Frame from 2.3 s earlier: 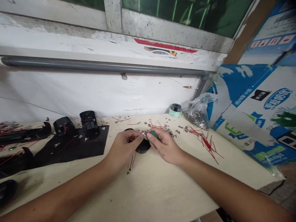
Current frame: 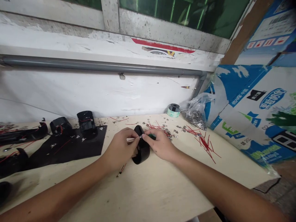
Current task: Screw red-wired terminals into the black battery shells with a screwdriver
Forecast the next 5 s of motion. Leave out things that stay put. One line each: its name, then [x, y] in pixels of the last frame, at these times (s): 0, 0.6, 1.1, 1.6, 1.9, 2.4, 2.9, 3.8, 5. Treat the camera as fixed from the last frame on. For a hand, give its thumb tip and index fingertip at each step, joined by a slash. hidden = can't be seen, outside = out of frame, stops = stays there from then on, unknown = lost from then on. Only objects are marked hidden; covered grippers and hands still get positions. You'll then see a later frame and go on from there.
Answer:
left hand: [139, 137]/[140, 142] [140, 140]/[145, 145] [140, 142]/[145, 145] [140, 142]/[144, 146] [140, 142]/[143, 146] [139, 142]/[143, 145] [139, 144]/[142, 151] [139, 141]/[143, 147] [139, 141]/[141, 148]
right hand: [141, 135]/[143, 141] [147, 134]/[150, 140] [147, 135]/[149, 141] [147, 134]/[149, 141] [146, 134]/[149, 141] [144, 135]/[146, 141] [144, 137]/[148, 144] [145, 135]/[148, 142] [146, 135]/[149, 142]

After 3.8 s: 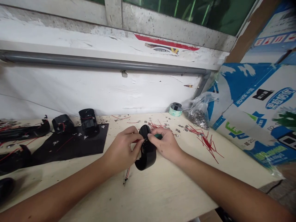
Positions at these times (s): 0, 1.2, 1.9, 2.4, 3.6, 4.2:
black battery shell: [146, 149] [146, 149] [146, 155] [147, 141] [142, 142] [141, 145]
green-handled screwdriver: [158, 136] [158, 135] [156, 139] [161, 133] [152, 136] [150, 143]
left hand: [142, 140]/[145, 146] [141, 140]/[144, 147] [141, 145]/[142, 154] [144, 135]/[144, 125] [144, 135]/[144, 130] [145, 137]/[145, 133]
right hand: [148, 134]/[151, 141] [148, 134]/[151, 141] [147, 138]/[151, 145] [151, 131]/[153, 138] [147, 130]/[151, 133] [143, 134]/[153, 139]

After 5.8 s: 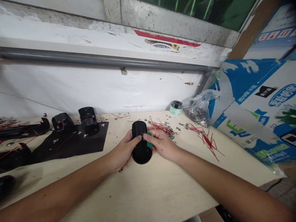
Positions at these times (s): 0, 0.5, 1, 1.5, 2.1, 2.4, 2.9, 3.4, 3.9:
green-handled screwdriver: [149, 139] [150, 140] [158, 127] [159, 132] [159, 139] [159, 139] [158, 139] [157, 137] [157, 136]
red-wired metal terminal: hidden hidden [151, 132] [150, 132] [146, 140] [146, 146] [144, 140] [144, 133] [144, 131]
left hand: [144, 135]/[145, 131] [145, 135]/[144, 131] [141, 132]/[143, 129] [145, 135]/[146, 131] [146, 137]/[148, 134] [146, 138]/[149, 134] [147, 137]/[150, 132] [148, 138]/[150, 133] [146, 137]/[149, 136]
right hand: [142, 135]/[148, 142] [143, 135]/[146, 142] [154, 129]/[164, 131] [153, 126]/[152, 134] [147, 138]/[144, 140] [148, 141]/[143, 143] [146, 139]/[144, 141] [145, 138]/[145, 141] [145, 138]/[145, 138]

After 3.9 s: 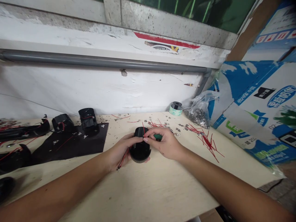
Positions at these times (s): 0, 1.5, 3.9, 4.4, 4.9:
green-handled screwdriver: [157, 137] [158, 134] hidden [185, 138] [161, 135]
black battery shell: hidden hidden hidden [137, 134] [134, 125]

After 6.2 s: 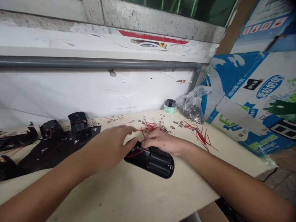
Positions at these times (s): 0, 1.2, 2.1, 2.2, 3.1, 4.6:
green-handled screwdriver: hidden hidden [157, 125] [154, 126] [145, 138] [156, 125]
black battery shell: [149, 159] [137, 156] [133, 161] stops
red-wired metal terminal: hidden hidden [138, 137] [138, 137] [141, 143] [143, 143]
left hand: [139, 141]/[140, 135] [143, 140]/[143, 145] [139, 138]/[138, 144] [140, 139]/[138, 145] [145, 145]/[144, 150] [144, 147]/[142, 152]
right hand: [143, 146]/[148, 151] [143, 142]/[137, 131] [152, 127]/[149, 118] [148, 127]/[148, 118] [137, 137]/[142, 142] [147, 126]/[146, 127]

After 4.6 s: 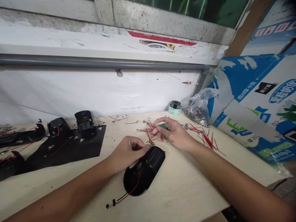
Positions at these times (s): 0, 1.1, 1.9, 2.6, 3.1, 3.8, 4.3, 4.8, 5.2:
green-handled screwdriver: [162, 126] [164, 134] hidden hidden hidden hidden hidden hidden hidden
black battery shell: [144, 171] [142, 160] [147, 153] [157, 156] [157, 155] [155, 155] [156, 162] [158, 163] [158, 159]
red-wired metal terminal: [149, 144] [142, 139] [142, 135] [146, 143] [152, 146] [150, 148] [151, 151] [153, 153] [152, 149]
left hand: [150, 148]/[147, 153] [147, 149]/[147, 133] [145, 137]/[143, 128] [143, 141]/[148, 139] [148, 147]/[156, 145] [150, 145]/[155, 149] [152, 150]/[155, 153] [153, 150]/[156, 153] [154, 147]/[155, 149]
right hand: [154, 127]/[152, 128] [158, 153]/[150, 134] [152, 132]/[147, 129] [154, 125]/[149, 130] [154, 124]/[148, 131] [155, 124]/[148, 130] [150, 128]/[145, 139] [149, 130]/[143, 136] [149, 130]/[147, 137]

